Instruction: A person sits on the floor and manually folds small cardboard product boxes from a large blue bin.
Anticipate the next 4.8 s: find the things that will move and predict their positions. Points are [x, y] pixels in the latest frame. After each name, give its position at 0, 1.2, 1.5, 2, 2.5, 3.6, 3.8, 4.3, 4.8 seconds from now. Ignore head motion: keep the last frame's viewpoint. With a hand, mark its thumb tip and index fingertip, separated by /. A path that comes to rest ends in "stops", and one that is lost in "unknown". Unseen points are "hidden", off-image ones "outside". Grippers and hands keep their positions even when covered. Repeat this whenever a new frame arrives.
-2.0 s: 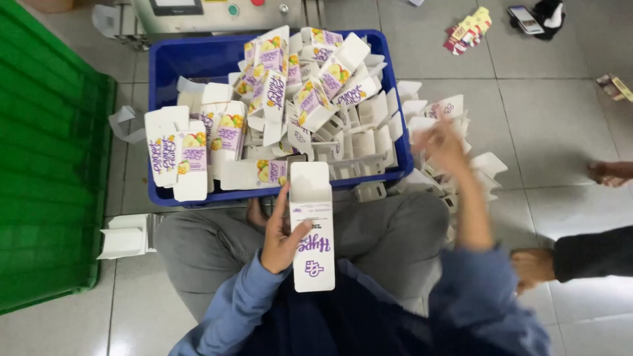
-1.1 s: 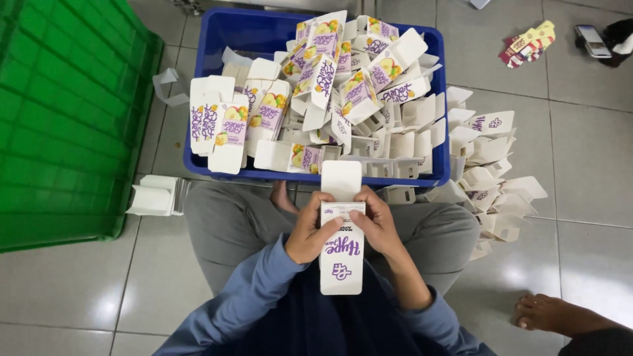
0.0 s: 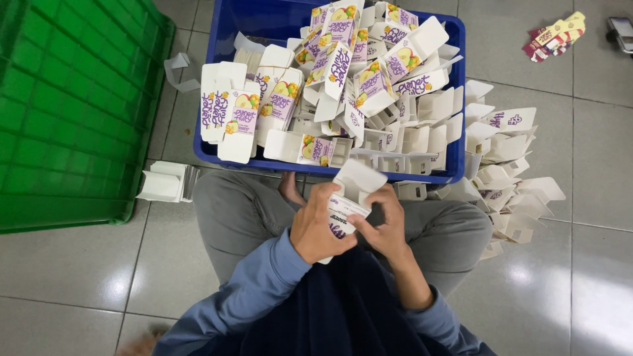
white and purple Hype carton: [343, 213] [345, 217] [346, 216] [350, 218] [348, 222] [386, 188] [473, 89] [419, 86] [419, 86]
white and purple Hype carton: [233, 114] [233, 114] [233, 114] [233, 114] [233, 114] [233, 114] [233, 114] [233, 114] [240, 102]
left hand: [354, 233]/[339, 184] [350, 235]/[323, 170] [349, 235]/[324, 170] [353, 239]/[333, 172] [355, 242]/[338, 173] [338, 217]/[315, 174] [282, 181]/[263, 153] [242, 170]/[224, 153] [260, 118]/[198, 93]
right hand: [346, 218]/[366, 205] [362, 199]/[354, 186] [360, 205]/[353, 184] [351, 210]/[350, 185] [349, 214]/[348, 190] [419, 171]/[425, 159] [500, 112]/[493, 116] [443, 125]/[438, 124] [402, 190]/[403, 176]

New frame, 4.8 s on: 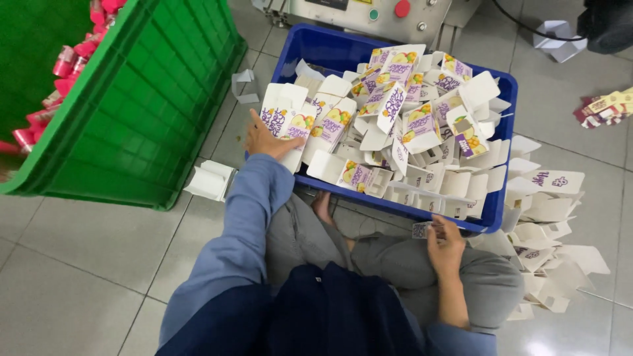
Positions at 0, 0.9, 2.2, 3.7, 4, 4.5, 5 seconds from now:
white and purple Hype carton: [288, 125] [346, 190] [411, 227] [386, 251] [382, 250] [378, 250] [370, 248]
left hand: [303, 140]/[250, 111] [358, 216]/[342, 197] [371, 238]/[373, 210] [391, 255]/[387, 223] [385, 245]/[378, 206] [394, 269]/[379, 224] [390, 256]/[371, 208]
right hand: [430, 228]/[433, 215] [398, 232]/[402, 219] [410, 245]/[422, 226] [396, 237]/[427, 205] [392, 231]/[412, 229] [384, 239]/[397, 244] [387, 234]/[399, 232]

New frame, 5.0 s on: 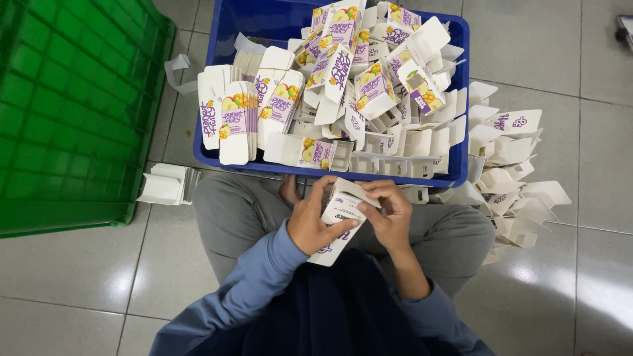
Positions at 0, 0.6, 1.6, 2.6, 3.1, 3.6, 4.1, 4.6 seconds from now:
left hand: [359, 224]/[334, 178] [350, 233]/[338, 178] [354, 236]/[338, 178] [355, 237]/[338, 181] [360, 228]/[332, 174] [353, 226]/[328, 176] [357, 228]/[331, 175] [354, 229]/[342, 191]
right hand: [354, 202]/[367, 198] [356, 204]/[355, 185] [348, 220]/[353, 181] [369, 202]/[357, 189] [365, 200]/[359, 190] [361, 201]/[358, 193] [356, 204]/[352, 191] [345, 207]/[349, 192]

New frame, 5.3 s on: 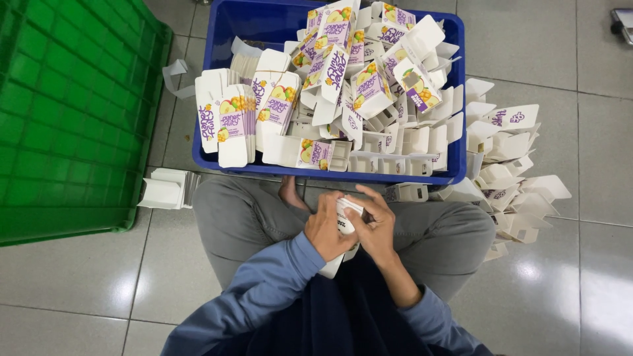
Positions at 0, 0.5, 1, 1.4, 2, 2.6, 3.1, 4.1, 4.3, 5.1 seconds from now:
white and purple Hype carton: [344, 227] [348, 230] [346, 248] [390, 149] [371, 41] stops
white and purple Hype carton: [223, 119] [223, 119] [223, 119] [223, 119] [223, 119] [228, 108] [221, 108] [335, 205] [337, 218] [355, 224]
left hand: [355, 230]/[341, 196] [361, 232]/[346, 194] [363, 247]/[342, 202] [329, 207]/[337, 212] [352, 225]/[349, 221] [246, 117]/[193, 103] [246, 123]/[184, 109] [326, 197]/[327, 181] [327, 201]/[325, 178] [353, 247]/[345, 193]
right hand: [346, 209]/[348, 197] [352, 208]/[357, 203] [354, 231]/[346, 204] [407, 168]/[429, 130] [367, 123]/[402, 98] [338, 209]/[339, 198] [336, 210]/[339, 198] [369, 213]/[375, 172] [355, 225]/[347, 200] [361, 221]/[367, 192]

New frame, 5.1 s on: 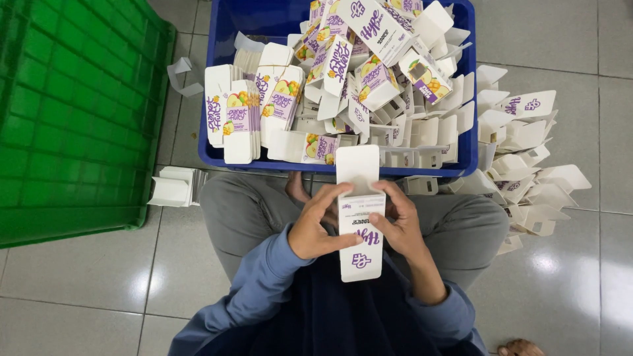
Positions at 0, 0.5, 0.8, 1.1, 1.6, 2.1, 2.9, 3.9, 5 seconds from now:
white and purple Hype carton: [360, 218] [356, 232] [354, 230] [358, 209] [351, 206] [346, 205] [353, 208] [352, 214] [353, 213]
left hand: [359, 241]/[350, 186] [359, 224]/[347, 213] [354, 217]/[346, 211] [373, 236]/[344, 180] [360, 230]/[347, 184] [352, 225]/[332, 173] [351, 230]/[345, 177] [349, 239]/[345, 181] [371, 233]/[338, 173]
right hand: [367, 215]/[372, 185] [368, 207]/[376, 222] [366, 205]/[376, 214] [372, 190]/[382, 205] [350, 203]/[373, 194] [361, 198]/[359, 196] [367, 193]/[362, 179] [350, 219]/[357, 186] [356, 197]/[366, 182]

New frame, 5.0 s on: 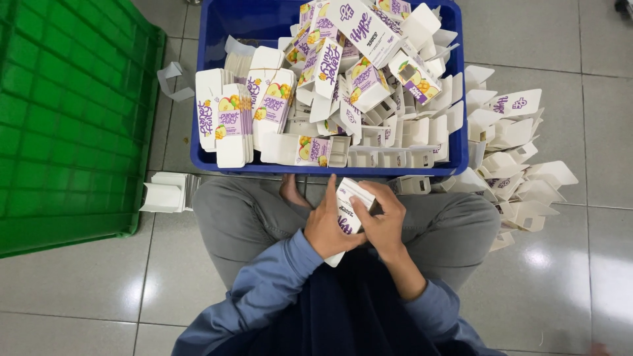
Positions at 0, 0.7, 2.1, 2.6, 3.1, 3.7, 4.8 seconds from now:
white and purple Hype carton: [349, 215] [347, 212] [381, 211] [444, 123] [442, 117] stops
flat fruit-print carton blank: [221, 118] [221, 118] [221, 118] [221, 118] [221, 118] [224, 105] [236, 104]
left hand: [367, 233]/[334, 174] [361, 222]/[342, 176] [351, 227]/[340, 181] [334, 211]/[325, 185] [209, 151]/[185, 137] [252, 119]/[194, 107] [265, 130]/[236, 116]
right hand: [352, 198]/[361, 183] [363, 204]/[362, 181] [405, 194]/[407, 174] [449, 146]/[433, 149] [434, 144]/[429, 155] [435, 149]/[430, 158] [427, 154]/[427, 155]

